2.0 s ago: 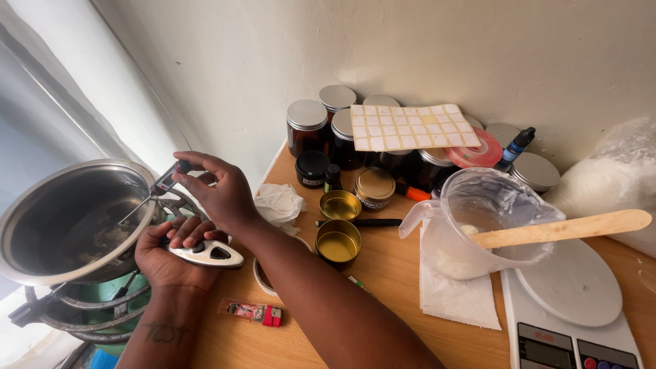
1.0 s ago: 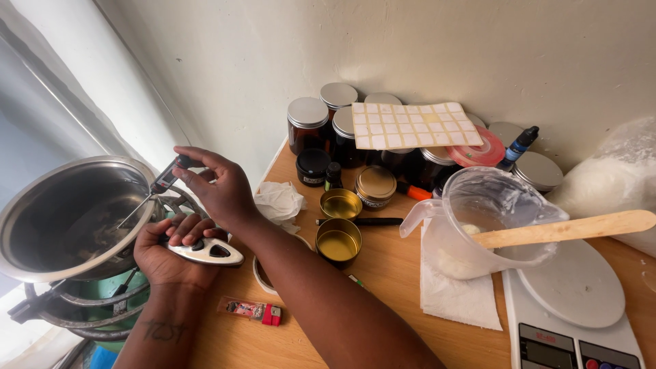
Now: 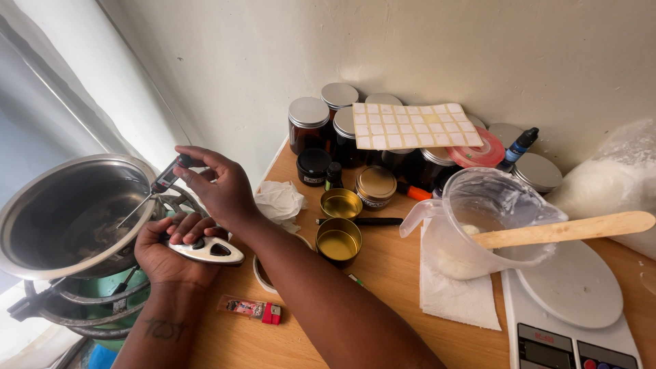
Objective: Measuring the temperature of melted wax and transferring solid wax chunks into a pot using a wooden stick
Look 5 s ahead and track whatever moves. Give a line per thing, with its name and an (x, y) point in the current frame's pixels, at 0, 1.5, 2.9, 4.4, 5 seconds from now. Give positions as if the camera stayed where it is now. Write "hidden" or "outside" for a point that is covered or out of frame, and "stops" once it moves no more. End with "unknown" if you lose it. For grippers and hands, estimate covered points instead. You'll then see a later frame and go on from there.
stainless steel saucepan: (78, 216) (79, 217) (92, 214) (88, 216) (83, 216)

